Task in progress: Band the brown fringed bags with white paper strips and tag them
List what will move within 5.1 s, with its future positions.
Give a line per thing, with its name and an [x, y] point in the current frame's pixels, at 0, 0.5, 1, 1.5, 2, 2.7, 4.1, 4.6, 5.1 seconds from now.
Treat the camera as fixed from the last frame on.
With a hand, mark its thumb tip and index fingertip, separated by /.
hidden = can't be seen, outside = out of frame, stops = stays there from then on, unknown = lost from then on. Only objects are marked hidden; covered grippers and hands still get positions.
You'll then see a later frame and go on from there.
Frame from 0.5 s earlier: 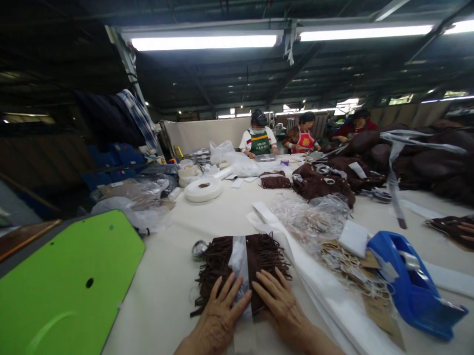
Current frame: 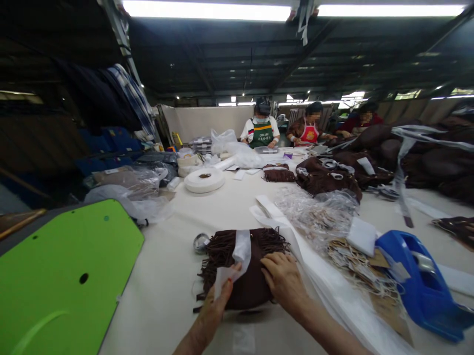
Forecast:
white paper band: [238, 258] [235, 255] [248, 264] stops
left hand: [230, 280]/[239, 266] [227, 276]/[235, 260] [253, 307]/[265, 291] [257, 308]/[267, 293] [254, 306]/[267, 293] [248, 302]/[264, 289] [255, 302]/[268, 289] [255, 301]/[266, 289] [253, 308]/[261, 294]
right hand: [265, 269]/[259, 264] [250, 254]/[245, 256] [262, 262]/[250, 255] [252, 255]/[242, 245] [274, 283]/[264, 272] [270, 306]/[267, 300] unknown

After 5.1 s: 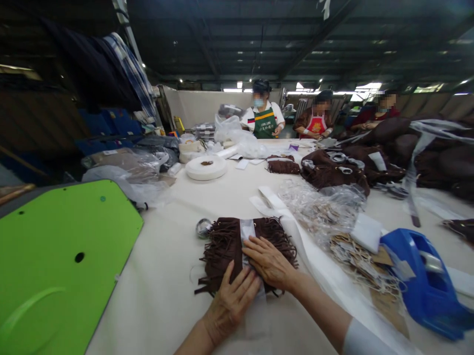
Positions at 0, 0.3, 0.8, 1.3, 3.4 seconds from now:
white paper band: [250, 251] [250, 256] [251, 254] [252, 251] [252, 263]
left hand: [250, 295]/[260, 282] [249, 300]/[258, 288] [254, 307]/[261, 297] [247, 295]/[261, 281] [257, 315]/[263, 304]
right hand: [250, 257]/[240, 248] [252, 266]/[243, 256] [264, 291]/[250, 278] [265, 306]/[250, 290] unknown

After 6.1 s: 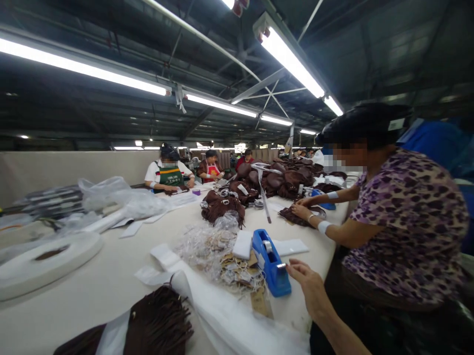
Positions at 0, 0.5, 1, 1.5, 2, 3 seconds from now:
piece of clear tape: hidden [284, 293] [212, 329] outside outside outside
right hand: [287, 267]/[287, 276] [288, 296]/[292, 307] outside outside outside outside/[122, 342]

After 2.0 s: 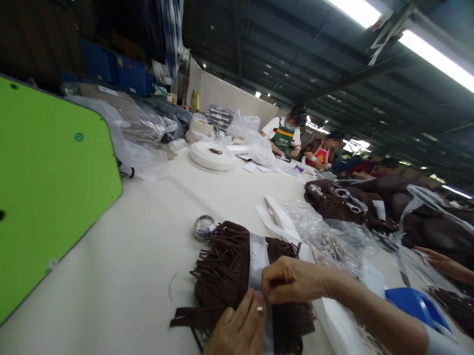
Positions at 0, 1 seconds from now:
piece of clear tape: [261, 301] [259, 284]
right hand: [272, 304]/[276, 306] [261, 278]/[263, 258]

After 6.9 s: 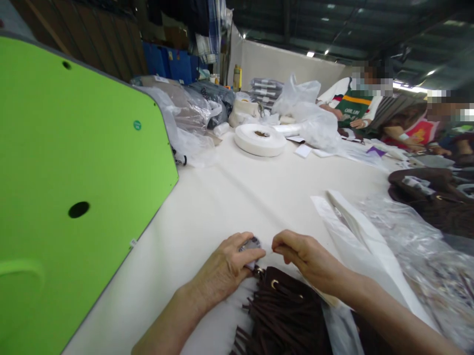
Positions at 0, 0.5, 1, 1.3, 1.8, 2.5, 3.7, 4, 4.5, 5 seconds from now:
left hand: [246, 268]/[265, 252] [249, 267]/[265, 253] [252, 265]/[264, 252] [250, 264]/[262, 253] [252, 263]/[261, 253] [249, 263]/[262, 246] [243, 286]/[251, 294] [240, 294]/[249, 300] [240, 295]/[248, 303] [245, 294]/[250, 306]
right hand: [278, 250]/[275, 256] [266, 256]/[270, 263] [263, 256]/[267, 263] [263, 259]/[266, 266] [263, 260]/[266, 269] [263, 273]/[261, 276] [260, 280]/[253, 278] [259, 286]/[251, 286] stops

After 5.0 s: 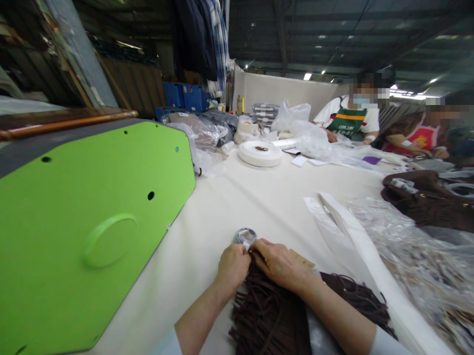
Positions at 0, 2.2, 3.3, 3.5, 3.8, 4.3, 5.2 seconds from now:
brown card tag with string: [302, 260] [251, 244] [285, 252] [286, 253] [278, 258] [251, 257] [207, 237]
left hand: [247, 261]/[250, 264] [240, 238]/[238, 239] [249, 247]/[253, 245] [248, 248]/[252, 247] [245, 248]/[252, 240] [252, 296]/[255, 265] [196, 243]/[200, 238]
right hand: [255, 253]/[252, 254] [267, 238]/[262, 243] [281, 252]/[272, 241] [286, 257]/[285, 254] [271, 253]/[268, 250] [245, 240]/[242, 248] [271, 262]/[262, 256]

